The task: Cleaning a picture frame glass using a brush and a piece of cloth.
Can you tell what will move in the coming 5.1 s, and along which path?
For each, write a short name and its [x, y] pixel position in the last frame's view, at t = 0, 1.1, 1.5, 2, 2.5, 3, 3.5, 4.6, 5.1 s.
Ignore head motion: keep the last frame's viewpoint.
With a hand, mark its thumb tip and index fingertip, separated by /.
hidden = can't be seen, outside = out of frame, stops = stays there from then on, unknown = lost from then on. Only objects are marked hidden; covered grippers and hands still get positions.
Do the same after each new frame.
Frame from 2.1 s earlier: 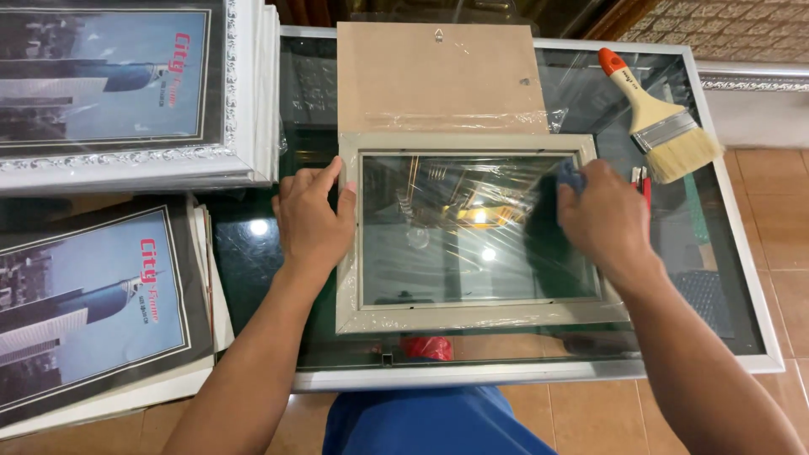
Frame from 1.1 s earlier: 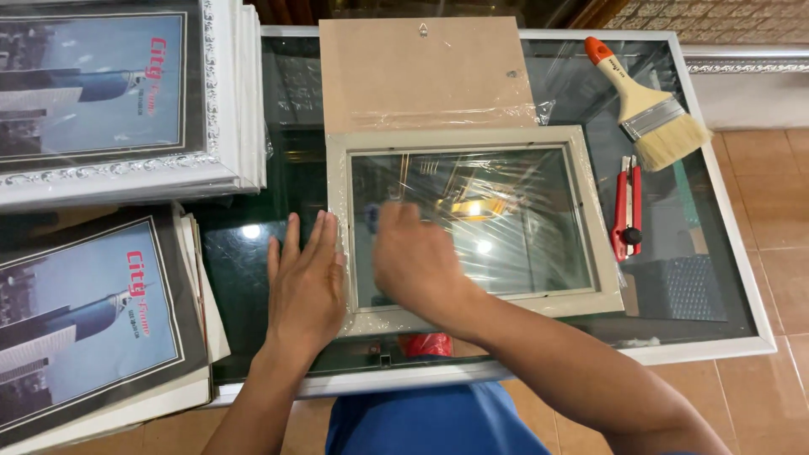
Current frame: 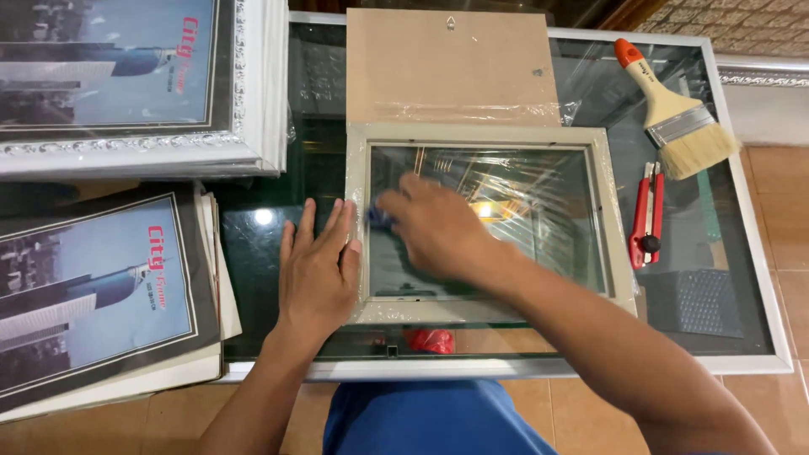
blue cloth: [378, 217] [364, 166] [582, 160] [519, 195] [412, 225] [372, 246] [553, 194] [389, 271] [430, 189]
right hand: [398, 228]/[386, 208] [375, 198]/[379, 178] [579, 176]/[595, 175] [516, 203]/[529, 198] [413, 242]/[424, 229] [397, 268]/[391, 257] [562, 206]/[555, 181] [416, 284]/[391, 275] [438, 197]/[433, 184]

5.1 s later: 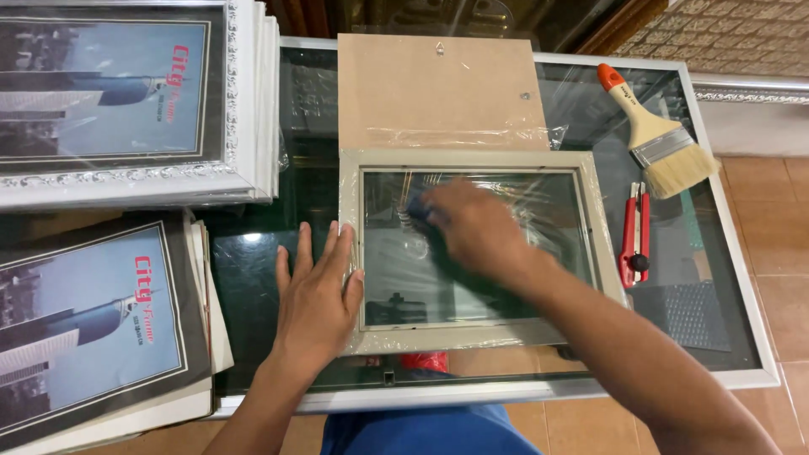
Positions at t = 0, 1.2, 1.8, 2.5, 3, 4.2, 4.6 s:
blue cloth: [423, 209] [529, 199] [402, 291] [555, 176] [389, 251] [380, 205] [547, 174]
right hand: [432, 216]/[427, 203] [539, 213]/[536, 192] [436, 312]/[406, 290] [552, 189]/[568, 177] [396, 265]/[395, 248] [381, 220]/[373, 194] [542, 188]/[553, 176]

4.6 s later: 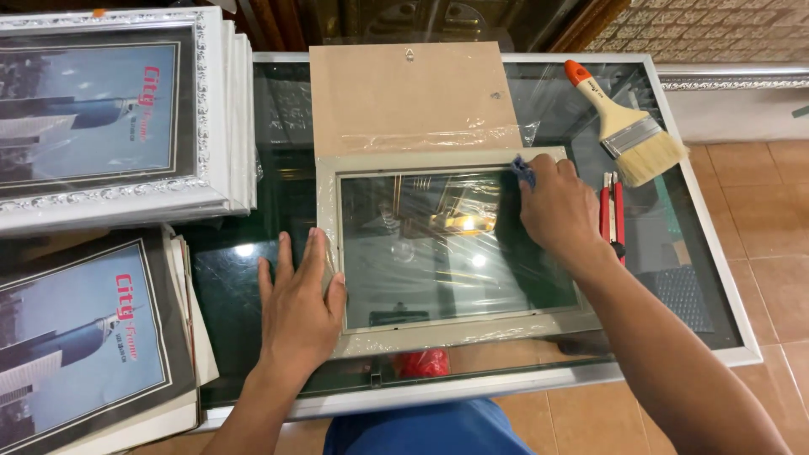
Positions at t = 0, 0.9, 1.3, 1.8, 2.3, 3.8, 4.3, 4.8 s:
blue cloth: [523, 172] [475, 194] [507, 216] [406, 249] [353, 278] [364, 320] [369, 277] [342, 186]
left hand: [338, 277]/[318, 232] [337, 275]/[320, 230] [336, 274]/[316, 230] [337, 275]/[318, 229] [336, 273]/[321, 227] [337, 275]/[327, 232] [354, 282]/[379, 263] [338, 181]/[322, 172]
right hand: [520, 186]/[530, 173] [475, 206]/[486, 195] [509, 228]/[517, 221] [407, 264]/[419, 250] [367, 298]/[366, 277] [387, 323]/[369, 320] [377, 272]/[389, 251] [555, 159]/[567, 147]

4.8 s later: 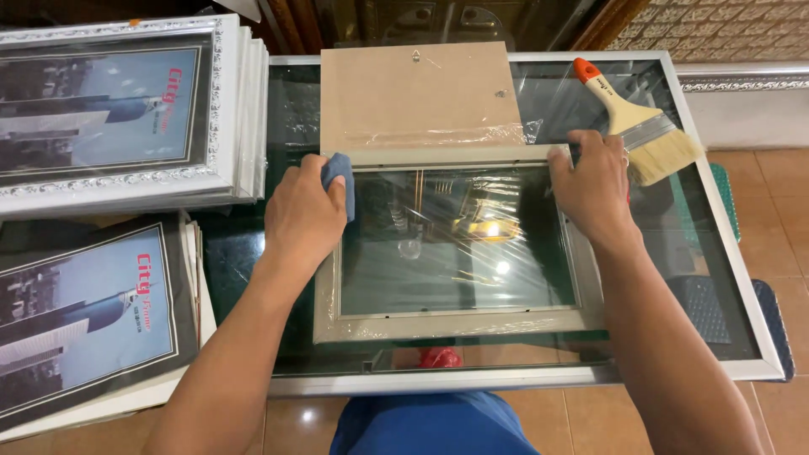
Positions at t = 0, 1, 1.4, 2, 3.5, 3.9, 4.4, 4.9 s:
blue cloth: [340, 181] [432, 175] [469, 171] [543, 171] [565, 284] [518, 284] [393, 284] [388, 246]
left hand: [335, 176]/[323, 168] [427, 184]/[411, 183] [468, 184]/[450, 183] [533, 183]/[521, 178] [555, 285]/[572, 287] [512, 271]/[525, 293] [363, 273]/[400, 301] [379, 248]/[365, 213]
right hand: [558, 156]/[572, 144] [578, 161]/[564, 142] [579, 162]/[567, 140] [570, 161]/[569, 140] [563, 160]/[564, 138] [564, 158]/[566, 135] [562, 156]/[566, 133] [490, 231]/[477, 175]

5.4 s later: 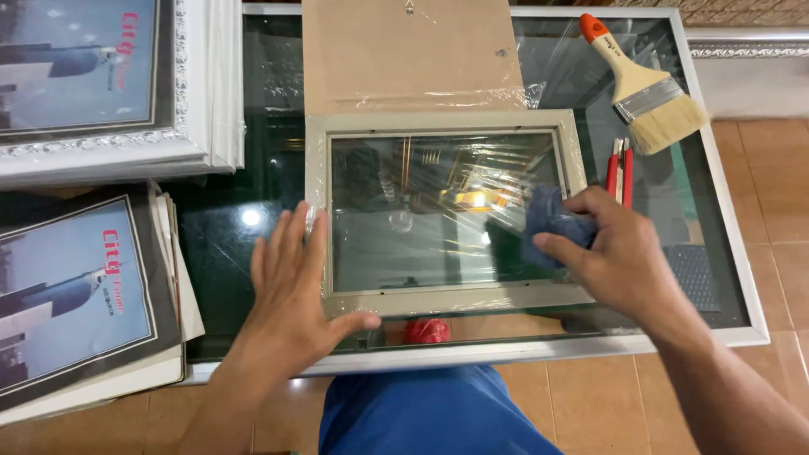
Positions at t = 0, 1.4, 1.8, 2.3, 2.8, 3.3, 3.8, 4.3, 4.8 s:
blue cloth: [554, 227] [574, 213] [361, 224] [537, 187] [408, 191] [369, 177] [532, 156] [345, 192] [378, 149]
left hand: [379, 321]/[323, 213] [380, 326]/[304, 226] [383, 329]/[306, 226] [373, 284]/[308, 191] [313, 243]/[306, 189] [317, 237]/[309, 194] [318, 239]/[306, 196] [318, 236]/[310, 193] [390, 324]/[316, 214]
right hand: [542, 243]/[564, 224] [567, 222]/[593, 202] [361, 242]/[378, 220] [533, 198]/[560, 187] [399, 186]/[408, 181] [377, 200]/[391, 185] [526, 173]/[554, 163] [369, 195]/[351, 181] [390, 161]/[377, 133]

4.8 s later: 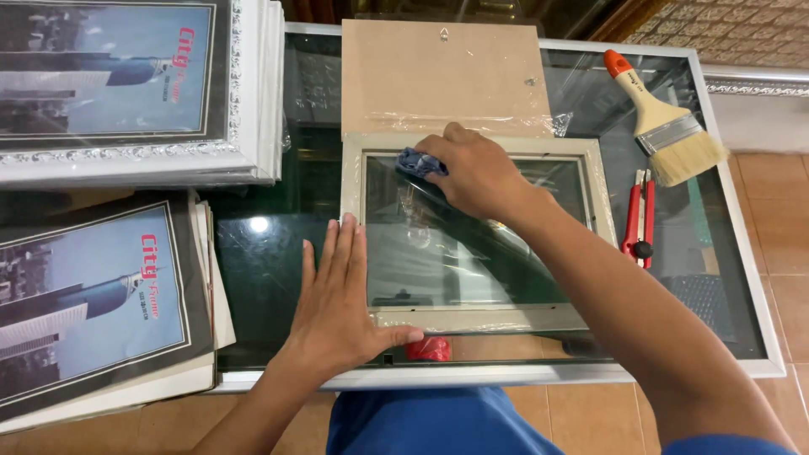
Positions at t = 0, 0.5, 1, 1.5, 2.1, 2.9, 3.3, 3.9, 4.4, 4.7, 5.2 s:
blue cloth: [418, 164] [444, 168] [465, 242] [488, 301] [534, 238] [488, 238] [520, 194] [454, 173] [528, 169] [374, 167] [477, 179]
left hand: [425, 336]/[360, 224] [416, 313]/[359, 225] [419, 324]/[356, 227] [423, 320]/[357, 224] [421, 318]/[353, 224] [416, 344]/[344, 225] [414, 334]/[350, 227] stops
right hand: [430, 176]/[419, 148] [454, 184]/[440, 153] [478, 257]/[452, 232] [499, 316]/[476, 295] [551, 248]/[523, 226] [486, 256]/[503, 246] [522, 209]/[539, 203] [456, 189]/[471, 180] [528, 179]/[547, 179] [386, 196]/[394, 179] [483, 201]/[497, 194]

